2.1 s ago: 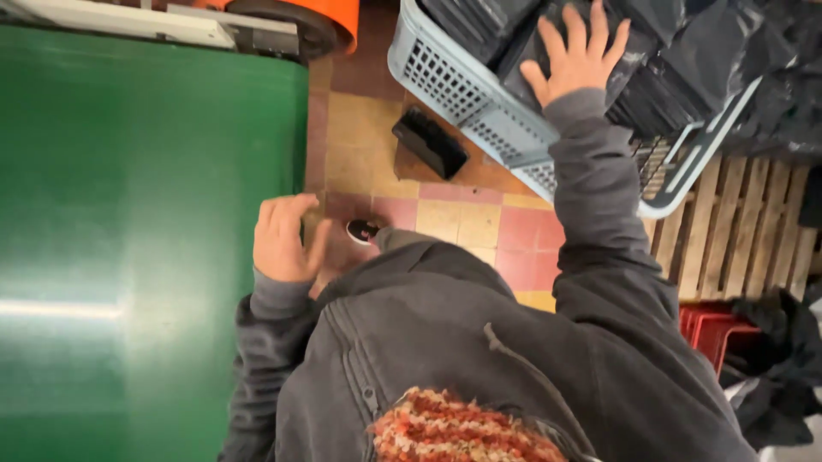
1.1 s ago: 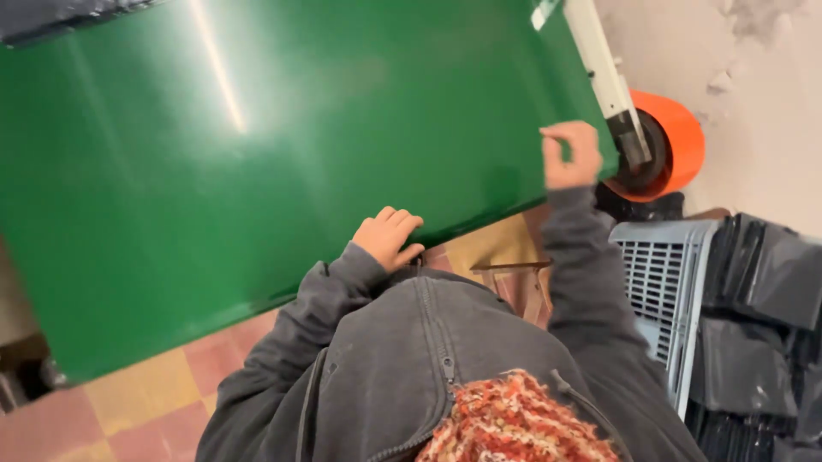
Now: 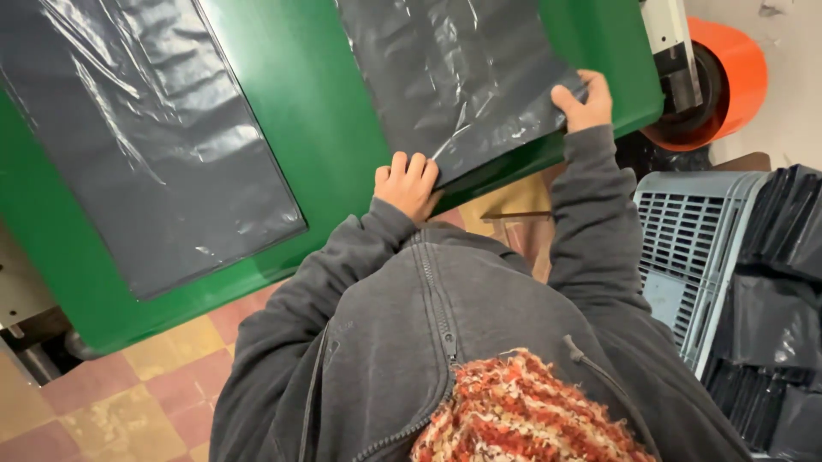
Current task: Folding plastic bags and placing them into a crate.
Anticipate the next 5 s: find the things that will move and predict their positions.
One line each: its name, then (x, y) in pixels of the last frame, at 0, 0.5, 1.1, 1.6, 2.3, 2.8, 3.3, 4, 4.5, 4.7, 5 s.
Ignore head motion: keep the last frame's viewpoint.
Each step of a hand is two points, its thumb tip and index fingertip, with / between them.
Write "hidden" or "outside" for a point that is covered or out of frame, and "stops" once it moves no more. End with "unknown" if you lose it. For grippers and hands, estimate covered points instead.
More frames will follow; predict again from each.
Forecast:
dark gray plastic bag: (456, 77) (408, 69) (417, 65) (416, 69) (459, 94) (480, 84) (476, 65) stops
dark gray plastic bag: (148, 135) (148, 135) (148, 135) (148, 135) (148, 135) (148, 135) (117, 110) (137, 134) (203, 59) (212, 54) (190, 49)
left hand: (438, 196)/(430, 167) (315, 68)/(308, 73) (344, 24)/outside (283, 34)/(349, 29) (417, 162)/(415, 152) (450, 67)/(430, 62) (276, 176)/(219, 130) (164, 242)/(142, 222) outside outside (131, 31)/outside
right hand: (552, 96)/(568, 80) outside/(499, 10) outside (494, 59)/(481, 49) (438, 166)/(421, 135) (502, 107)/(491, 97) (342, 137)/(327, 104) (244, 197)/(233, 193) outside outside outside

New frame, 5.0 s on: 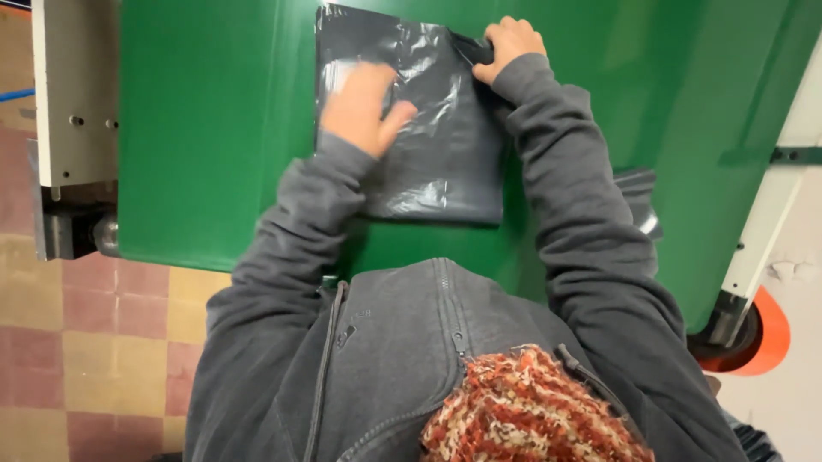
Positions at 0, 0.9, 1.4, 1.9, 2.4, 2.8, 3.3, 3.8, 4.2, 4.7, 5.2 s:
dark gray plastic bag: (638, 205) (638, 205) (638, 205) (638, 205) (527, 194) (523, 213) (696, 374) hidden hidden hidden hidden
dark gray plastic bag: (411, 118) (388, 221) (363, 221) (431, 234) (530, 180) (493, 191) (742, 395) hidden hidden hidden hidden
left hand: (406, 108)/(389, 73) (329, 272)/(329, 262) (334, 216)/(341, 243) (418, 232)/(402, 223) (525, 156)/(507, 143) (513, 182)/(506, 165) (734, 368)/(771, 358) (622, 294)/(623, 292) (583, 299)/(568, 309) (570, 297)/(552, 298) (580, 301)/(586, 264)
right hand: (476, 67)/(488, 41) (413, 275)/(402, 255) (381, 270)/(376, 254) (458, 247)/(476, 233) (575, 186)/(609, 172) (549, 204)/(584, 169) (746, 428)/(761, 429) unknown

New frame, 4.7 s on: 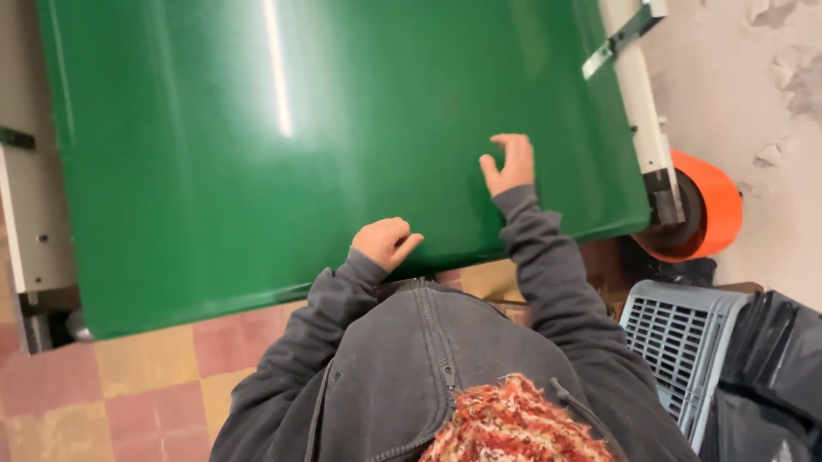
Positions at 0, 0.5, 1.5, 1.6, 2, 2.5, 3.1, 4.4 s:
dark gray plastic bag: hidden (455, 117) (455, 220) (458, 207) (467, 184) (448, 168) (485, 185) (475, 164)
left hand: (419, 237)/(401, 242) (448, 244)/(441, 200) (393, 264)/(392, 255) (391, 191)/(384, 185) (398, 118)/(385, 113) (401, 156)/(428, 153) (438, 192)/(425, 157) (447, 148)/(431, 148)
right hand: (487, 161)/(496, 144) (535, 151)/(567, 140) (602, 226)/(566, 231) (595, 168)/(552, 178) (515, 113)/(537, 81) (502, 112)/(502, 96) (499, 205)/(504, 172) (500, 173)/(491, 167)

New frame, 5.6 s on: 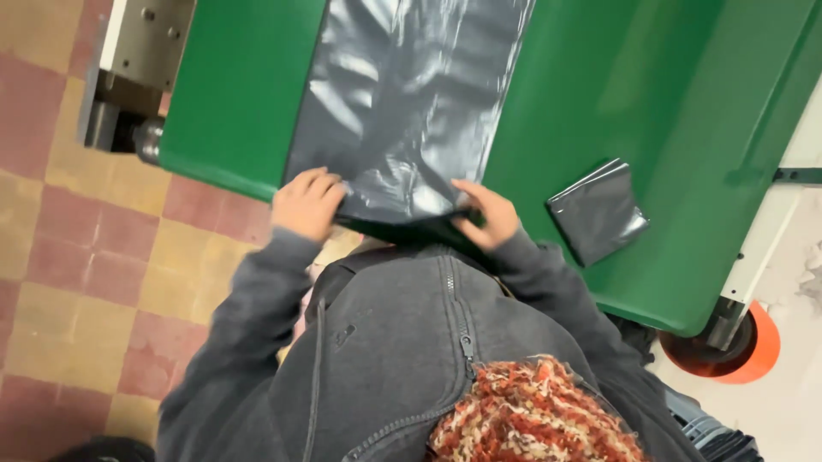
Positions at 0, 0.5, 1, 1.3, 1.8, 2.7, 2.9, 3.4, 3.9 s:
dark gray plastic bag: (598, 212) (598, 212) (598, 212) (598, 212) (598, 212) (598, 212) (598, 212) (537, 145) (622, 177)
dark gray plastic bag: (408, 109) (492, 71) (472, 52) (462, 77) (447, 121) (490, 159) (557, 151) (530, 138) (590, 166)
left hand: (339, 208)/(345, 189) outside (487, 16)/outside outside/(422, 17) (382, 160)/(387, 146) (475, 147)/(474, 134) (541, 145)/(538, 138) (528, 126)/(511, 111) (583, 172)/(601, 159)
right hand: (457, 219)/(457, 183) (592, 52)/(634, 1) (555, 16)/outside (546, 109)/(546, 96) (466, 179)/(458, 148) (511, 168)/(524, 160) (581, 159)/(602, 149) (561, 141)/(587, 132) unknown

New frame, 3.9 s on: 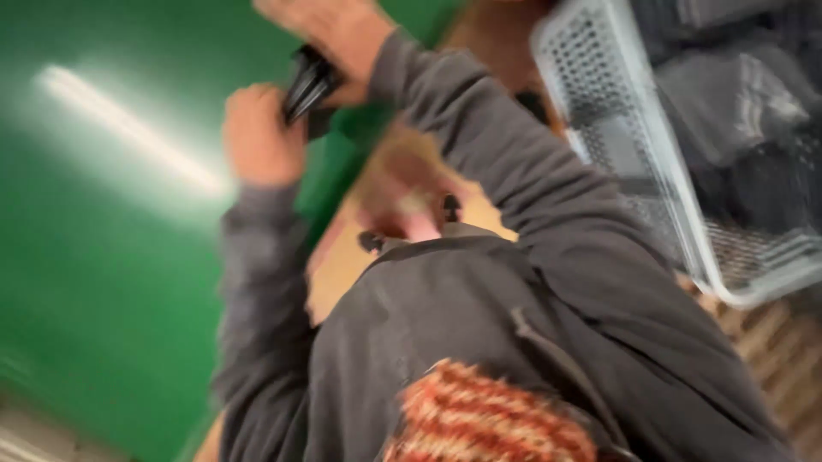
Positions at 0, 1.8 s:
left hand: (293, 116)/(279, 98) (366, 230)/(353, 225)

